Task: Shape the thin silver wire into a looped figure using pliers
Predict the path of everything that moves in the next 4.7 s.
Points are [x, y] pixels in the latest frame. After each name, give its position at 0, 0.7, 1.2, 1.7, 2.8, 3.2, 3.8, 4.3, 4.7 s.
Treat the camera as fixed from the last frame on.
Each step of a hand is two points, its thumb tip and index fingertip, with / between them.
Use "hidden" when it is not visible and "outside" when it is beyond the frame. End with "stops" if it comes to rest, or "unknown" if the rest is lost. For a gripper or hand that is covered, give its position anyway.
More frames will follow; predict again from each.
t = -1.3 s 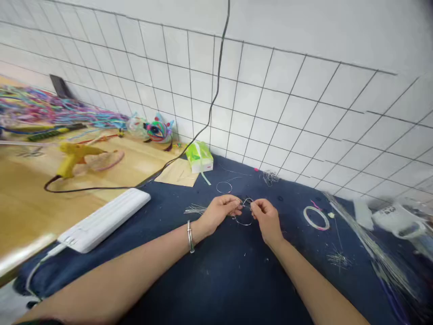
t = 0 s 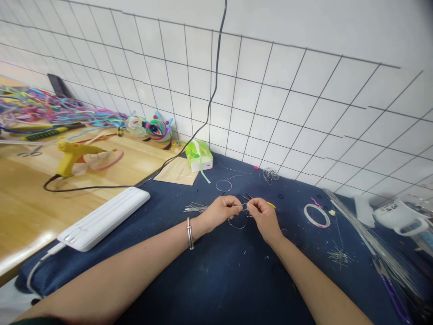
looped silver wire figure: [238, 216] [238, 219] [239, 220] [239, 217] [239, 214] [240, 209] [240, 211] [233, 202] [220, 181]
left hand: [242, 208]/[242, 211] [243, 210]/[245, 209] [243, 210]/[244, 210] [241, 203]/[240, 204] [240, 200]/[239, 202] [236, 196]/[236, 199] [239, 201]/[238, 200] [233, 193]/[233, 196] [215, 175]/[215, 177]
right hand: [251, 205]/[250, 208] [249, 206]/[248, 208] [249, 206]/[247, 209] [250, 204]/[246, 204] [249, 205]/[245, 203] [248, 205]/[245, 206] [248, 205]/[246, 208] [242, 211]/[241, 212] [244, 209]/[240, 210]

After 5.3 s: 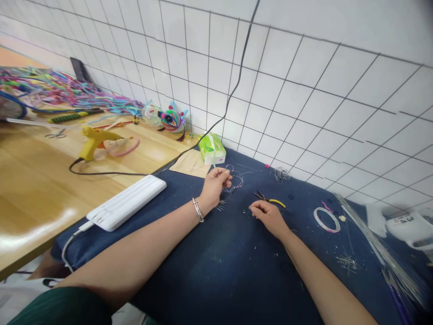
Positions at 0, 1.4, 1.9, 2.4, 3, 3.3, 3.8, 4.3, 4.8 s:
looped silver wire figure: [233, 180] [231, 181] [214, 165] [206, 159] [205, 161] [207, 162] [212, 165] [239, 191] [270, 209]
short straight silver wire: hidden hidden hidden hidden hidden hidden hidden [253, 190] [274, 199]
left hand: [229, 172]/[228, 174] [222, 169]/[222, 171] [207, 157]/[207, 160] [196, 153]/[197, 156] [197, 153]/[197, 156] [200, 154]/[201, 158] [206, 156]/[206, 160] [239, 180]/[239, 184] [272, 198]/[270, 199]
right hand: [255, 209]/[251, 209] [252, 215]/[248, 216] [241, 213]/[238, 214] [211, 196]/[213, 194] [212, 195]/[212, 195] [216, 194]/[213, 193] [220, 193]/[217, 195] [264, 195]/[258, 196] [278, 202]/[273, 203]

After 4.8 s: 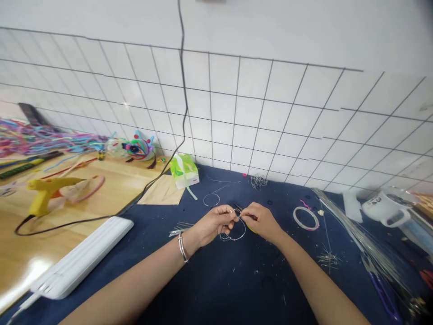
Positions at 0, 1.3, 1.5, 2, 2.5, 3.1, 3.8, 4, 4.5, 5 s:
looped silver wire figure: [235, 227] [230, 233] [226, 222] [221, 215] [220, 217] [222, 220] stops
short straight silver wire: [239, 215] [238, 218] [233, 201] [223, 194] [222, 195] [225, 199] [228, 199] stops
left hand: [235, 216]/[235, 217] [234, 223]/[232, 222] [227, 212]/[225, 212] [220, 206]/[218, 205] [219, 206]/[217, 205] [220, 209]/[218, 208] stops
right hand: [245, 217]/[241, 218] [246, 218]/[242, 209] [249, 223]/[252, 203] [248, 215]/[248, 206] [241, 220]/[237, 208] [242, 220]/[235, 210] [242, 221]/[236, 210] stops

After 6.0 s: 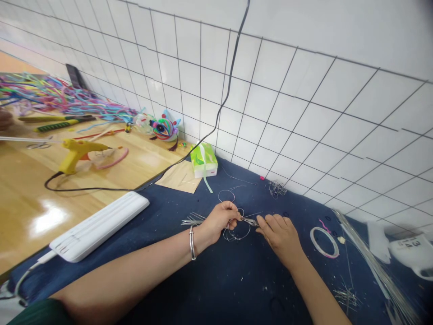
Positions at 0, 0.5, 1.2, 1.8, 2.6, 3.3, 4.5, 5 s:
looped silver wire figure: [237, 227] [241, 229] [244, 236] [248, 256] [241, 234] [236, 228] [237, 231] [237, 232]
yellow-handled pliers: [255, 223] [257, 224] [276, 217] [275, 214] [264, 224] [255, 224] stops
short straight silver wire: [252, 214] [256, 215] [258, 216] [259, 231] [245, 206] [240, 202] [240, 204] [241, 205]
left hand: [240, 216]/[238, 214] [245, 216]/[244, 215] [246, 223]/[249, 221] [253, 240]/[256, 237] [246, 219]/[245, 218] [241, 213]/[240, 214] [241, 216]/[241, 215] [242, 217]/[242, 216]
right hand: [262, 230]/[258, 218] [263, 230]/[260, 219] [270, 223]/[270, 214] [266, 220]/[267, 213] [262, 233]/[264, 216] [261, 234]/[258, 221] stops

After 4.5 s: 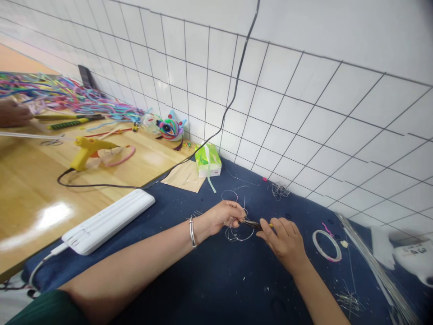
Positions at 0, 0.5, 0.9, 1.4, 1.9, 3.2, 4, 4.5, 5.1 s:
looped silver wire figure: [240, 230] [241, 231] [242, 232] [243, 235] [241, 232] [244, 238] [248, 256] stops
yellow-handled pliers: [258, 226] [258, 227] [259, 227] [260, 230] [260, 228] [276, 217] [273, 217] stops
short straight silver wire: [244, 204] [245, 205] [246, 206] [248, 208] [247, 204] [254, 213] [260, 238] [260, 236] [258, 240]
left hand: [245, 216]/[245, 215] [246, 217]/[245, 216] [246, 217]/[245, 217] [247, 219]/[247, 218] [246, 218]/[247, 217] [251, 225]/[252, 225] [259, 244]/[258, 246] stops
right hand: [264, 234]/[262, 222] [264, 235]/[263, 223] [265, 234]/[263, 223] [270, 233]/[265, 226] [267, 233]/[265, 225] [267, 224]/[268, 217] stops

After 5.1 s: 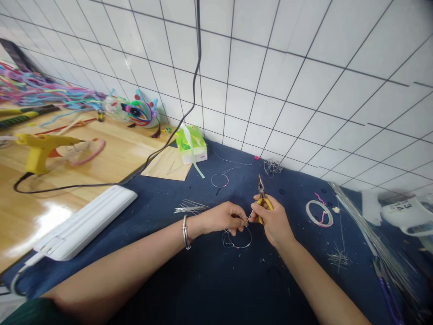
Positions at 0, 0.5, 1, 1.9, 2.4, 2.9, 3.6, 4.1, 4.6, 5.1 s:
looped silver wire figure: [238, 237] [238, 238] [241, 237] [236, 217] [230, 213] stops
yellow-handled pliers: [262, 197] [262, 196] [265, 196] [264, 194] [257, 208] [255, 208] [253, 205] stops
short straight silver wire: [248, 220] [248, 219] [250, 217] [247, 192] [245, 187] [245, 184] [242, 182] [241, 181] hidden hidden
left hand: [248, 226]/[248, 228] [247, 223]/[249, 226] [246, 227]/[249, 225] [241, 206]/[241, 207] [237, 200]/[238, 203] stops
right hand: [255, 205]/[256, 197] [255, 204]/[257, 197] [258, 202]/[260, 196] [262, 201]/[259, 197] [258, 214]/[256, 205] [256, 212]/[257, 204] stops

